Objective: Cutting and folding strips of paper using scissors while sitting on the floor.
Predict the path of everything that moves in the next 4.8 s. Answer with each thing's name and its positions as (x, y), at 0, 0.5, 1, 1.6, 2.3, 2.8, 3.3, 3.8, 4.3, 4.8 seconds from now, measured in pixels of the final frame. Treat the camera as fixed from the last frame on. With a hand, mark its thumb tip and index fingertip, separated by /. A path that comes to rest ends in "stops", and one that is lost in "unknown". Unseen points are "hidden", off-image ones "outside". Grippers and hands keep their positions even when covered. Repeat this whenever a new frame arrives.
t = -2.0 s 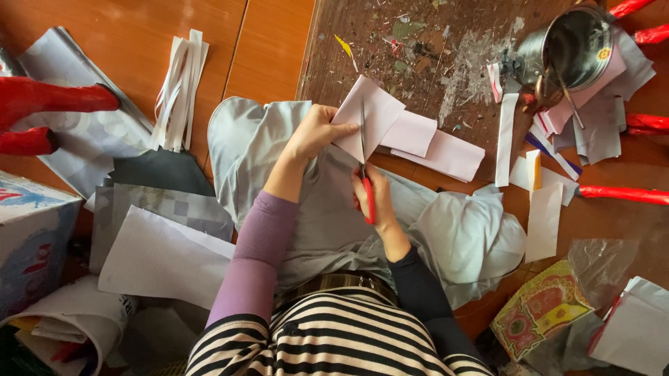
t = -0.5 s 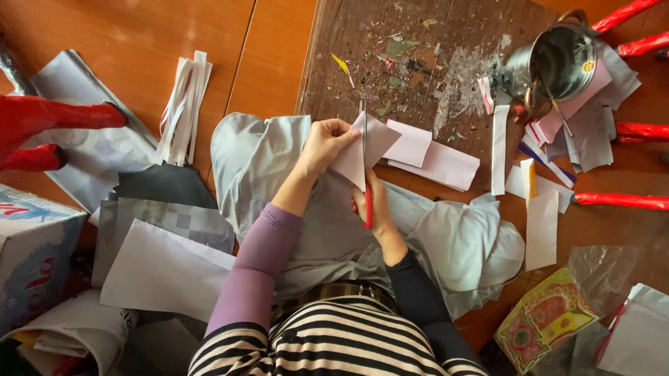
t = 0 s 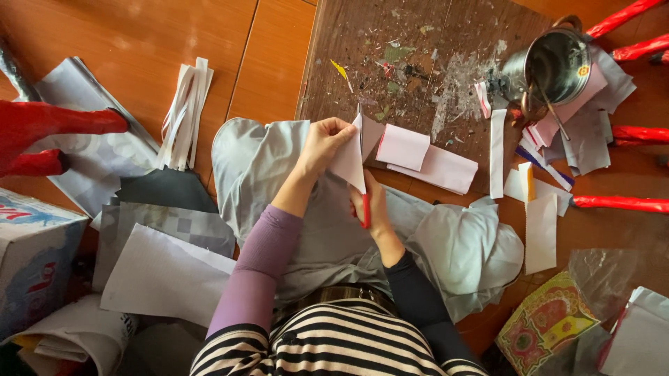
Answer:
red-handled scissors: (364, 178) (365, 166) (353, 173) (458, 184) (472, 182) stops
folded pale pink paper: (352, 149) (352, 155) (341, 139) (364, 127) (363, 136) (388, 138) (419, 186) (435, 146) (397, 139) (406, 124)
left hand: (354, 129)/(354, 133) (356, 131)/(357, 136) (334, 117)/(336, 121) (353, 105)/(353, 101) (355, 123)/(352, 124) (376, 131)/(376, 133) (413, 179)/(416, 173) (412, 155)/(411, 141) (408, 149)/(392, 114) (394, 135)/(393, 115)
right hand: (351, 182)/(352, 184) (357, 167)/(350, 157) (343, 160)/(343, 152) (440, 186)/(451, 184) (387, 166)/(398, 142) (402, 153)/(400, 141) (416, 177)/(417, 168) (405, 166)/(412, 154) (380, 150)/(407, 133) (393, 135)/(399, 132)

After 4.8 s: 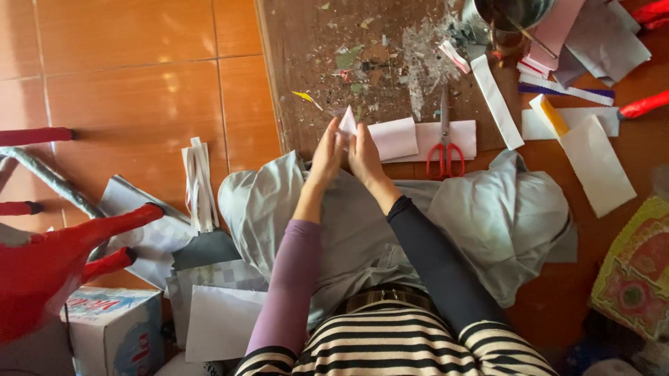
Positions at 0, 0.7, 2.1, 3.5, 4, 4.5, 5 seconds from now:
red-handled scissors: (445, 140) (445, 140) (445, 140) (380, 182) (373, 183) (374, 183) (370, 189)
folded pale pink paper: (348, 123) (297, 115) stops
folded pale pink paper: (394, 139) (387, 150) (372, 134) (349, 123) (350, 124) stops
left hand: (343, 137)/(336, 120) (322, 134)/(309, 120) (358, 143)/(361, 140) (339, 141)/(341, 138) (340, 144)/(342, 137) (341, 144)/(343, 138) (340, 148)/(343, 143)
right hand: (346, 137)/(352, 131) (400, 154)/(417, 149) (393, 142)/(393, 145) (372, 200)/(373, 187) (363, 202)/(366, 189) (364, 199)/(371, 193) (361, 203)/(365, 203)

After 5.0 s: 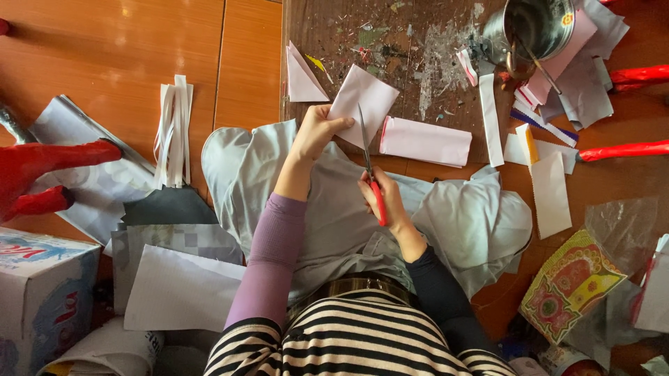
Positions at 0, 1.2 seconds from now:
folded pale pink paper: (363, 106) (362, 122)

